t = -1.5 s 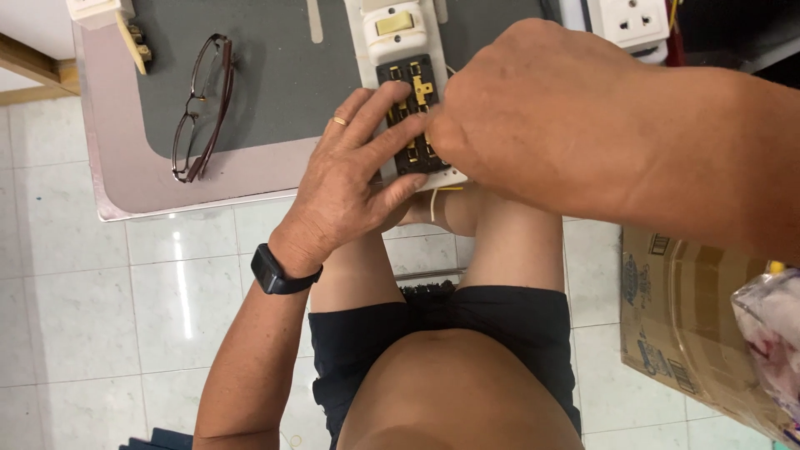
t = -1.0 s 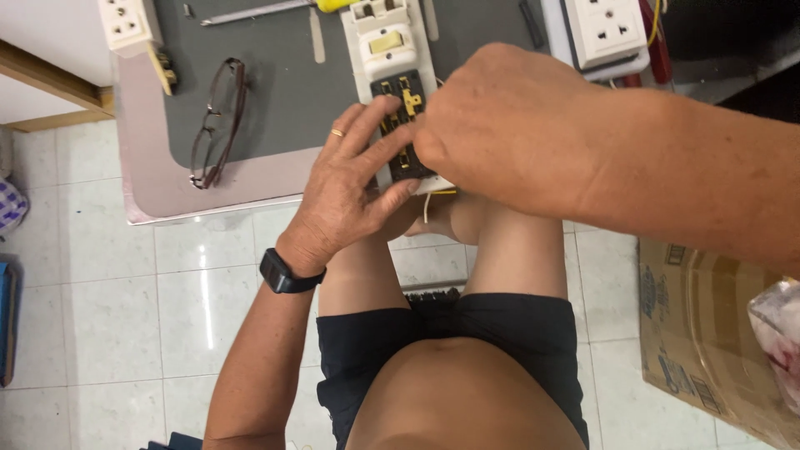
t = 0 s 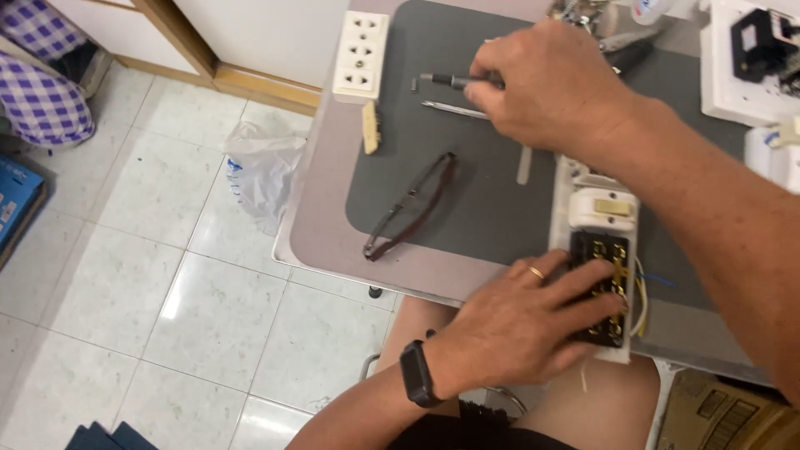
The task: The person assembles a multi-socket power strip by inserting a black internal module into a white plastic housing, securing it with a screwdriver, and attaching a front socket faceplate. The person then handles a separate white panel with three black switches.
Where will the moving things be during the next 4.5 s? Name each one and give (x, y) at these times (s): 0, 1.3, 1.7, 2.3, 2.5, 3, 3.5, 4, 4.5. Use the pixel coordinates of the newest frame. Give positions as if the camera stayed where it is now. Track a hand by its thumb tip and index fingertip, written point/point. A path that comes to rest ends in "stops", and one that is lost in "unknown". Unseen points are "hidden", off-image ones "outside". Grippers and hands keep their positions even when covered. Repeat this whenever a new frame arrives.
black precision screwdriver with blue cap: (469, 81) hidden (659, 259) (653, 247) (651, 245) hidden hidden hidden hidden
white power strip base with switch and black module: (598, 247) (598, 229) (601, 232) (603, 231) (604, 231) (610, 235) (617, 259) (616, 275) (624, 267)
small silver screw: (414, 85) hidden (582, 242) (579, 234) (584, 232) stops
left hand: (593, 344)/(617, 302) (603, 313)/(619, 284) (611, 317)/(622, 291) (611, 316)/(622, 290) (611, 321)/(622, 290) (608, 329)/(625, 293) (608, 340)/(627, 307) (609, 348)/(632, 311) (611, 351)/(631, 312)

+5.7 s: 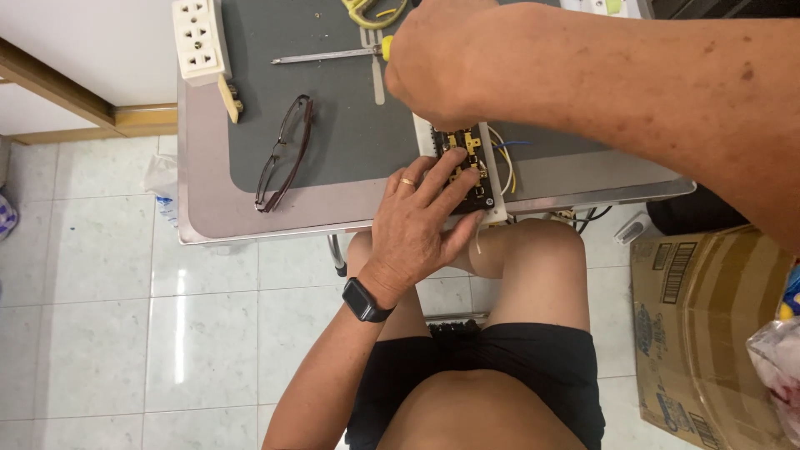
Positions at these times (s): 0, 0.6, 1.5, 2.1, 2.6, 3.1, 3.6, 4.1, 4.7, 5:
black precision screwdriver with blue cap: hidden hidden (437, 119) hidden hidden (446, 108) (481, 141) (524, 182) (508, 202) hidden
white power strip base with switch and black module: (458, 141) (447, 140) (436, 141) (429, 139) (432, 138) (436, 136) (447, 142) (456, 139) stops
left hand: (480, 211)/(475, 174) (476, 211)/(472, 173) (467, 207)/(459, 176) (463, 209)/(452, 177) (468, 205)/(455, 173) (472, 204)/(463, 175) (479, 208)/(469, 174) (480, 231)/(471, 167) (464, 213)/(446, 156) (468, 212)/(452, 166)
right hand: (454, 95)/(439, 94) (464, 88)/(470, 95) (442, 105)/(468, 76) (444, 93)/(457, 88) (463, 79)/(475, 85) (447, 107)/(490, 69) (448, 94)/(453, 96) (537, 185)/(560, 179) (560, 194)/(553, 201) (543, 188)/(554, 208)

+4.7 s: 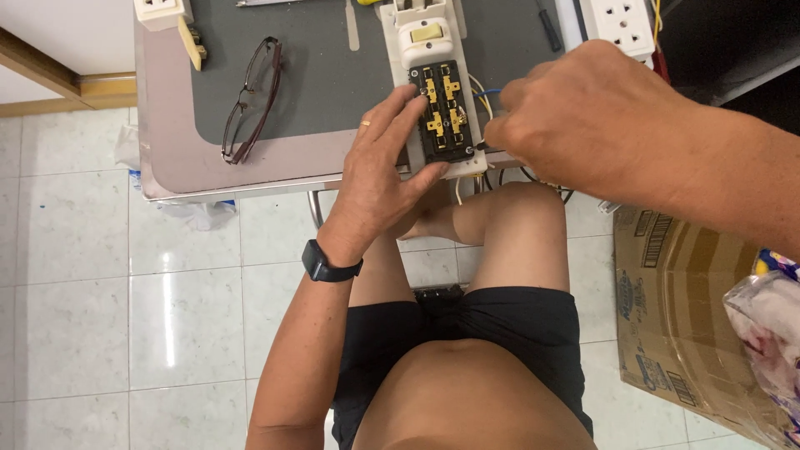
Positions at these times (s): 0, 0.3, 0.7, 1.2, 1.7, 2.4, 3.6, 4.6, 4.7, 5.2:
black precision screwdriver with blue cap: (485, 146) hidden hidden hidden hidden (558, 38) (563, 34) (562, 40) (562, 40) (569, 38)
white three-socket faceplate: (161, 10) (161, 10) (161, 10) (161, 10) (161, 10) outside outside (349, 104) (350, 104) (423, 57)
white power strip base with switch and black module: (434, 80) (434, 81) (433, 82) (431, 79) (431, 48) (437, 53) stops
left hand: (442, 162)/(421, 98) (445, 160)/(428, 110) (449, 180)/(437, 108) (453, 176)/(440, 111) (443, 147)/(437, 86) (172, 46)/outside (269, 61)/outside (365, 175)/(344, 49) (358, 168)/(349, 50) (427, 121)/(438, 5)
right hand: (538, 134)/(530, 143) (520, 127)/(532, 149) (540, 119)/(525, 154) (519, 131)/(513, 127) (593, 183)/(580, 150) (566, 57)/(564, 30) (569, 58)/(566, 40) (568, 61)/(564, 41) (569, 61)/(564, 42) (565, 70)/(574, 43)

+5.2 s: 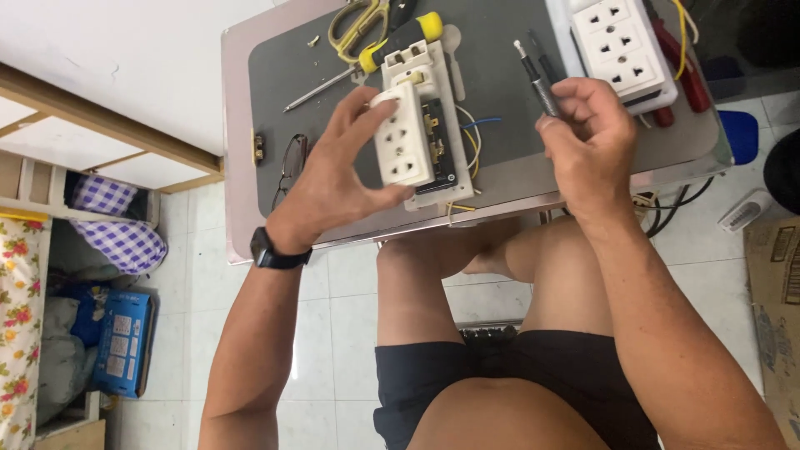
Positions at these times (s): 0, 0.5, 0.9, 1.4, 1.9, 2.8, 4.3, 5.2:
black precision screwdriver with blue cap: (542, 91) (532, 99) (533, 104) (540, 110) (543, 111) (559, 111) (427, 91) (400, 78)
white three-socket faceplate: (401, 136) (422, 137) (424, 141) (421, 140) (431, 140) (434, 141) (434, 139) (428, 142)
left hand: (407, 191)/(392, 104) (425, 187)/(421, 107) (432, 188)/(422, 118) (426, 191)/(414, 97) (435, 190)/(427, 108) (431, 185)/(445, 122) (454, 184)/(415, 96) (454, 185)/(407, 102)
right hand: (546, 121)/(549, 95) (539, 114)/(541, 92) (537, 118)/(540, 105) (541, 120)/(553, 113) (538, 115)/(541, 100) (567, 108)/(576, 98) (419, 74)/(417, 32) (387, 53)/(385, 41)

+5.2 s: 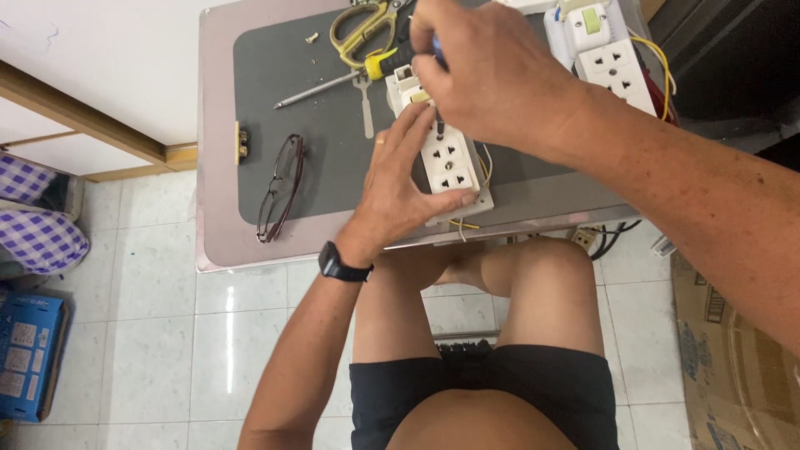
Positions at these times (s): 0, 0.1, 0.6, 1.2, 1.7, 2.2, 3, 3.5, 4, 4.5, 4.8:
black precision screwdriver with blue cap: (440, 87) (439, 119) (451, 82) (442, 93) (449, 126) (456, 114) (470, 91) (479, 132) (487, 127) (478, 136) (451, 140)
white three-socket faceplate: (446, 154) (448, 156) (446, 155) (448, 157) (454, 159) (463, 164) (452, 156) (446, 154) (447, 155) (448, 156) (449, 161)
white power strip base with switch and black module: (440, 140) (441, 139) (440, 138) (444, 141) (451, 145) (463, 152) (448, 140) (439, 140) stops
left hand: (474, 199)/(433, 112) (476, 204)/(429, 106) (473, 198)/(421, 103) (473, 198)/(437, 112) (478, 197)/(446, 120) (487, 196)/(461, 120) (474, 194)/(443, 116) (470, 194)/(436, 121) (472, 196)/(437, 121) (473, 195)/(437, 123) (470, 195)/(444, 131)
right hand: (431, 60)/(430, 48) (434, 62)/(421, 39) (435, 84)/(434, 56) (440, 86)/(418, 67) (450, 83)/(482, 82) (465, 83)/(468, 99) (469, 84)/(487, 90) (471, 108)/(494, 114) (478, 109)/(501, 111) (493, 131)/(479, 112) (430, 129)/(483, 106)

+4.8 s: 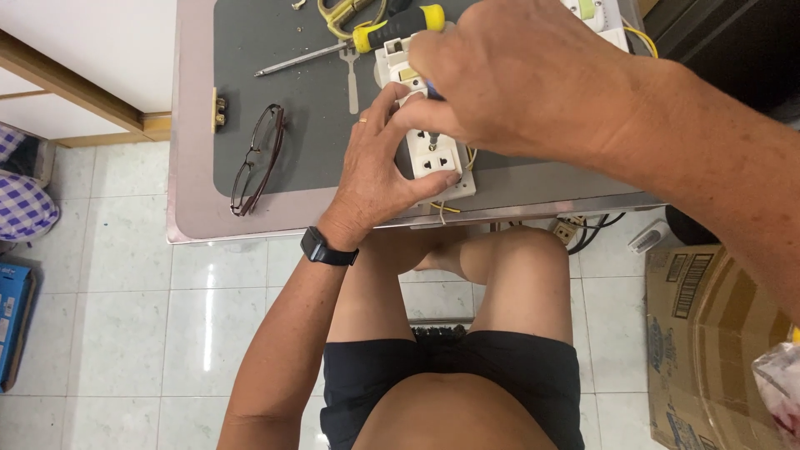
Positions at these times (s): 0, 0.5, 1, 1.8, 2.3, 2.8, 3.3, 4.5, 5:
black precision screwdriver with blue cap: (434, 115) (463, 102) (451, 99) (454, 100) (445, 95) (430, 114) (444, 107) (449, 97) hidden
white three-socket faceplate: (432, 140) (424, 136) (421, 134) (417, 131) (417, 131) (415, 131) (417, 131) (413, 134) (431, 129)
left hand: (452, 176)/(429, 108) (452, 177)/(421, 101) (456, 171)/(425, 100) (456, 170)/(426, 99) (456, 168)/(425, 95) (457, 168)/(427, 94) (461, 171)/(416, 79) (456, 171)/(417, 83) (340, 150)/(304, 108)
right hand: (413, 102)/(468, 80) (468, 90)/(498, 62) (439, 87)/(503, 64) (442, 74)/(513, 43) (446, 102)/(490, 74) (418, 97)/(473, 75) (430, 103)/(483, 67) (431, 87)/(463, 74) (570, 194)/(575, 207)

